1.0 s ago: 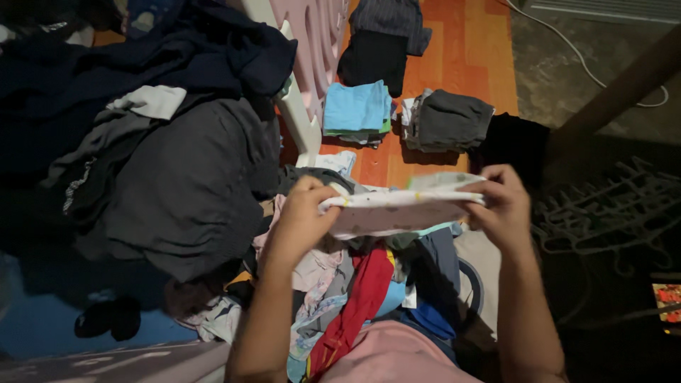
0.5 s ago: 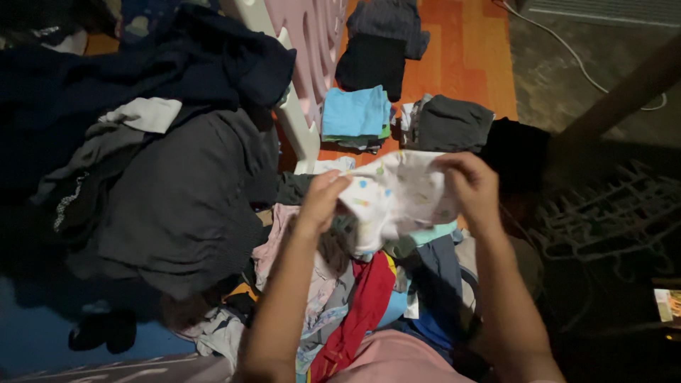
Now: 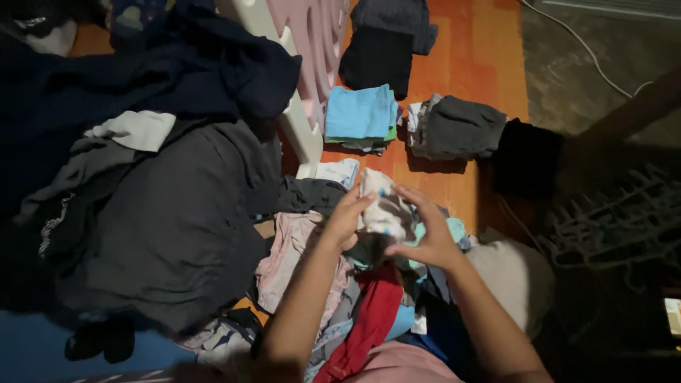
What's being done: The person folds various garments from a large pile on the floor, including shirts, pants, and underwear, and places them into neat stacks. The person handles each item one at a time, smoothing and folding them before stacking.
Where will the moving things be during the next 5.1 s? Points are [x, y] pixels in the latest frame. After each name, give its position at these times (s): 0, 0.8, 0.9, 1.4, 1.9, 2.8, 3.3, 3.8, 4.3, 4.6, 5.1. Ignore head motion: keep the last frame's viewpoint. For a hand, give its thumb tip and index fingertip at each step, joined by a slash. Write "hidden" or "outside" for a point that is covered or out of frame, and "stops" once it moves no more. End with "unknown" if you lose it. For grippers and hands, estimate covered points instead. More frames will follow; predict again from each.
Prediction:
white patterned underwear with green trim: [384, 207] [381, 72] [358, 106] [354, 112] stops
small dark gray garment: [311, 195] [311, 195] [311, 195] [311, 195] [330, 194] [388, 231] [411, 261] [404, 255] [432, 272] [420, 258] [425, 280]
left hand: [374, 195]/[381, 183] [361, 188]/[364, 184] [361, 187]/[364, 183] [325, 185]/[320, 179] [337, 191]/[316, 177] [309, 131]/[309, 111] [436, 265]/[409, 238] [345, 188]/[358, 188] [512, 349]/[513, 332] [387, 209]/[382, 216] [372, 204]/[360, 201]
right hand: [382, 249]/[393, 190] [387, 109]/[376, 84] [367, 132]/[357, 111] [365, 201]/[370, 181] [381, 231]/[373, 217] [434, 225]/[417, 218] [429, 231]/[438, 187] [456, 265]/[454, 246] [385, 225]/[378, 223] [401, 223]/[389, 232] [465, 255]/[459, 184]

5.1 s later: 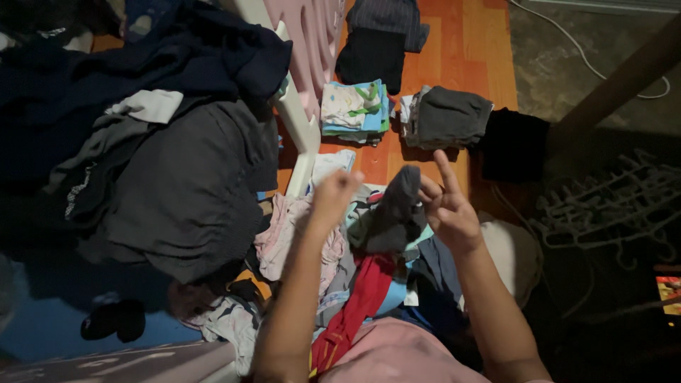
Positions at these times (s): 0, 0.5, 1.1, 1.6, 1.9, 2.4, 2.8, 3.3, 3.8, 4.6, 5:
small dark gray garment: [394, 211] [411, 205] [416, 205] [419, 197] [427, 216] [412, 214] [412, 224] [411, 234] [397, 220] [411, 229] [407, 227]
left hand: [363, 180]/[353, 179] [401, 204]/[399, 195] [394, 209]/[387, 216] [339, 201]/[362, 193] [397, 227]/[412, 220] [366, 220]/[401, 209] [377, 210]/[409, 212] [399, 232]/[416, 236] [377, 205]/[391, 200] [390, 215]/[403, 216] [384, 213]/[400, 207]
right hand: [442, 213]/[438, 154] [411, 209]/[435, 172] [436, 206]/[431, 190] [516, 194]/[504, 170] [462, 202]/[456, 187] [448, 207]/[446, 189] [442, 213]/[438, 194] [434, 219]/[428, 205] [424, 222]/[415, 206] [460, 222]/[424, 202] [459, 216]/[420, 210]

